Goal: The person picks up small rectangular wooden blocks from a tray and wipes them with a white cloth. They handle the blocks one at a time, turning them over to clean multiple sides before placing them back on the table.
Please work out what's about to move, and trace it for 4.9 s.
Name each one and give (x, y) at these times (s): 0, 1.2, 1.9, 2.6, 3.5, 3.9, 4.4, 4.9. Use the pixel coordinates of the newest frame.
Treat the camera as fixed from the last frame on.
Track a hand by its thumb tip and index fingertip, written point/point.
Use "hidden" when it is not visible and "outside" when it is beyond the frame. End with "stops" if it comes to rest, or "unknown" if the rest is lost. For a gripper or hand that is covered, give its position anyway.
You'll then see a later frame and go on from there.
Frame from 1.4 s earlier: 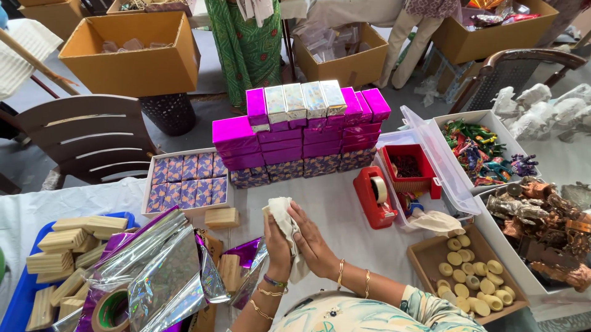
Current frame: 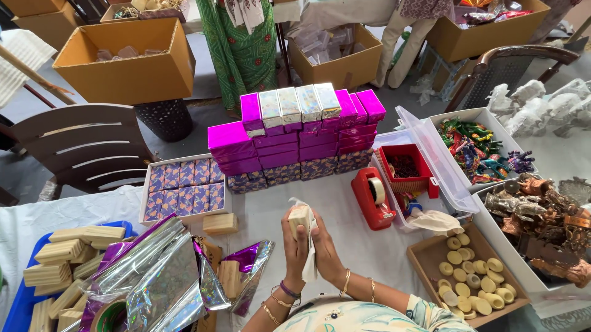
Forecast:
small rectangular wooden block: (300, 226) (307, 235) (274, 219) (293, 232) (289, 228) (279, 225) (283, 234) (289, 230)
white wiping cloth: (309, 242) (310, 215) (294, 226) (299, 212) (292, 229) (289, 238) (285, 226) (286, 214)
left hand: (301, 226)/(298, 209) (301, 230)/(304, 217) (266, 215)/(270, 205) (290, 224)/(293, 215) (277, 221)/(288, 207) (268, 226)/(281, 209) (270, 231)/(284, 210) (281, 238)/(286, 219)
right hand: (317, 228)/(307, 209) (312, 208)/(311, 183) (297, 243)/(296, 223) (303, 216)/(295, 201) (293, 234)/(285, 210) (289, 243)/(283, 214) (286, 232)/(276, 205) (287, 219)/(280, 189)

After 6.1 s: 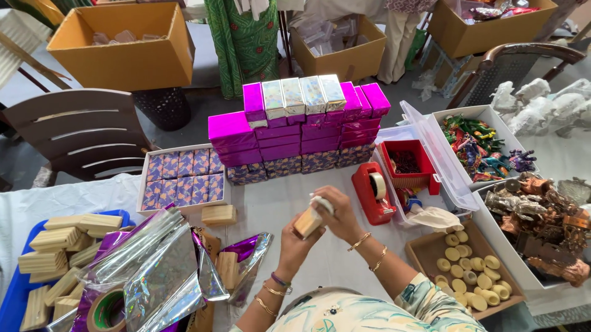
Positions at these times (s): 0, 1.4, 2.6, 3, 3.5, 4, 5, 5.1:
small rectangular wooden block: (307, 221) (304, 230) (308, 231) (282, 210) (273, 206) (272, 211) (276, 212) (283, 217)
white wiping cloth: (321, 204) (315, 203) (313, 212) (299, 221) (291, 225) (286, 229) (294, 226) (295, 216)
left hand: (321, 228)/(314, 213) (316, 230)/(309, 214) (322, 234)/(315, 221) (285, 212)/(285, 200) (262, 208)/(274, 200) (256, 215)/(270, 203) (262, 216)/(275, 202) (278, 221)/(289, 207)
right hand: (314, 204)/(314, 199) (304, 216)/(296, 202) (308, 208)/(310, 207) (304, 229)/(301, 206) (294, 236)/(292, 205) (290, 241)/(286, 208) (295, 237)/(294, 205) (294, 222)/(295, 191)

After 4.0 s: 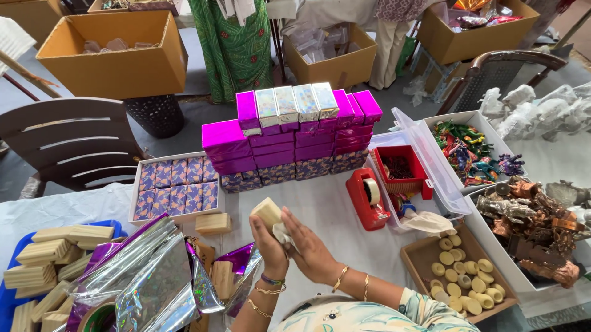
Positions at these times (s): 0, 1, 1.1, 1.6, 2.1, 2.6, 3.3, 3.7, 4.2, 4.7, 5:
small rectangular wooden block: (269, 216) (273, 217) (280, 222) (283, 220) (292, 225) (285, 217) (306, 228) (317, 239) (317, 239) (309, 238) (310, 246)
white wiping cloth: (284, 234) (291, 231) (292, 221) (297, 224) (298, 207) (295, 219) (325, 203) (314, 213) (323, 210) (319, 222) (306, 224)
left hand: (253, 220)/(267, 208) (259, 221)/(272, 207) (275, 226)/(286, 212) (276, 226)/(289, 215) (282, 220)/(296, 211) (279, 219)/(291, 208) (293, 212)/(310, 208) (299, 220)/(311, 209) (299, 220)/(314, 210) (291, 221)/(306, 212) (286, 223)/(302, 214)
right hand: (288, 246)/(283, 214) (292, 242)/(291, 210) (291, 227)/(292, 196) (295, 229)/(298, 199) (294, 209)/(298, 179) (297, 227)/(298, 193) (333, 210)/(328, 194) (313, 222)/(322, 188) (322, 215)/(322, 212) (314, 227)/(318, 219) (301, 229)/(304, 224)

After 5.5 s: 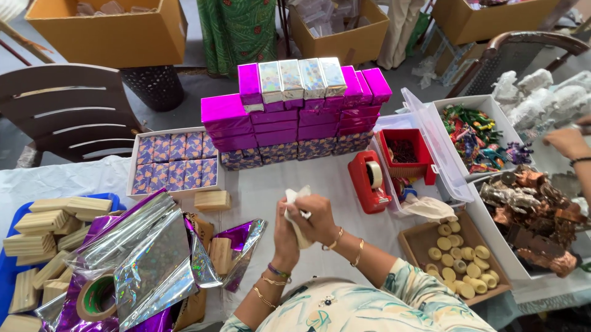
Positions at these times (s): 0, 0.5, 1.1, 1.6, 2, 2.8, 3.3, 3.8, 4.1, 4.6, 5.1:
small rectangular wooden block: (300, 231) (296, 228) (283, 209) (283, 213) (292, 223) (282, 216) (282, 211) (282, 216) (297, 221) (308, 231) (297, 227)
white wiping cloth: (296, 202) (296, 202) (293, 217) (293, 218) (309, 214) (289, 228) (293, 220) (298, 225) (308, 228) (311, 214) (303, 209)
left hand: (279, 207)/(292, 196) (274, 207)/(291, 199) (260, 201)/(286, 199) (264, 204)/(288, 202) (275, 206)/(291, 204) (270, 210)/(277, 207) (267, 206)/(275, 199) (266, 213)/(273, 204) (283, 215)/(291, 206) (293, 202)/(307, 198) (282, 201)/(299, 204)
right hand: (289, 208)/(293, 211) (292, 207)/(300, 215) (287, 230)/(293, 228) (289, 227)/(292, 224) (307, 209)/(303, 214) (283, 246)/(287, 242) (296, 234)/(302, 229) (301, 237)/(306, 233) (315, 230)/(318, 229) (316, 215)/(318, 215) (308, 216)/(308, 211)

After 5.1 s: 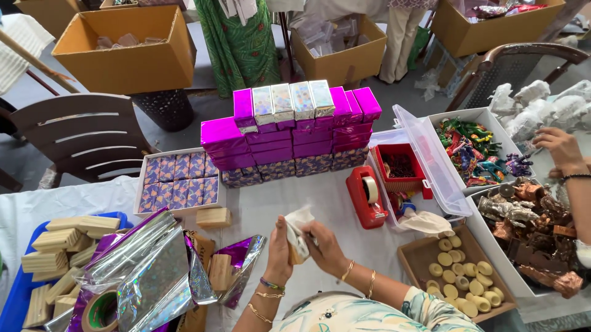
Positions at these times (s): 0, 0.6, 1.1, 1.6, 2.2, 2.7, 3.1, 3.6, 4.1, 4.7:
small rectangular wooden block: (294, 246) (294, 229) (303, 249) (302, 250) (286, 237) (290, 226) (292, 228) (291, 223) (287, 227) (296, 217)
white wiping cloth: (299, 228) (303, 243) (298, 225) (287, 213) (297, 236) (302, 238) (302, 231) (296, 241) (292, 233) (307, 221)
left hand: (279, 220)/(297, 223) (277, 220)/(301, 218) (280, 223)/(301, 222) (273, 230)/(291, 220) (262, 223)/(286, 215) (270, 218)/(296, 213) (274, 218)/(298, 213) (269, 220)/(293, 216) (270, 222)/(290, 216) (283, 220)/(290, 205)
right hand: (304, 235)/(304, 231) (313, 249)/(309, 243) (307, 233)/(303, 225) (299, 222)/(295, 214) (310, 238)/(307, 232) (314, 241)/(310, 233) (312, 240)/(308, 233) (306, 246)/(301, 238) (300, 238)/(296, 232) (304, 233)/(310, 221)

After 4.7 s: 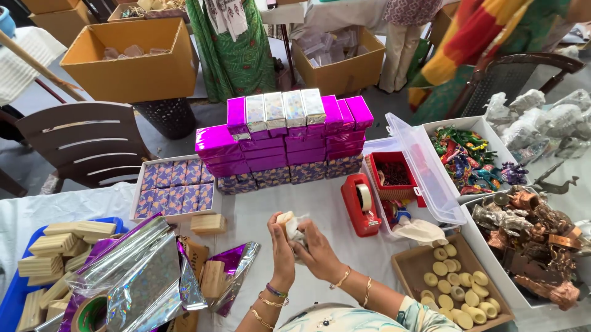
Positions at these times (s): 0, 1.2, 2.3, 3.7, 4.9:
small rectangular wooden block: (286, 226) (307, 225) (272, 233) (297, 246) (299, 242)
white wiping cloth: (296, 231) (309, 211) (274, 245) (299, 225) (302, 228)
left hand: (272, 229)/(282, 214) (299, 241)/(285, 219) (261, 239)/(279, 228) (283, 241)/(291, 227) (288, 243)/(296, 224)
right hand: (293, 242)/(299, 231) (318, 217)/(309, 212) (273, 265)/(270, 230) (295, 228)/(293, 203) (299, 231)/(307, 201)

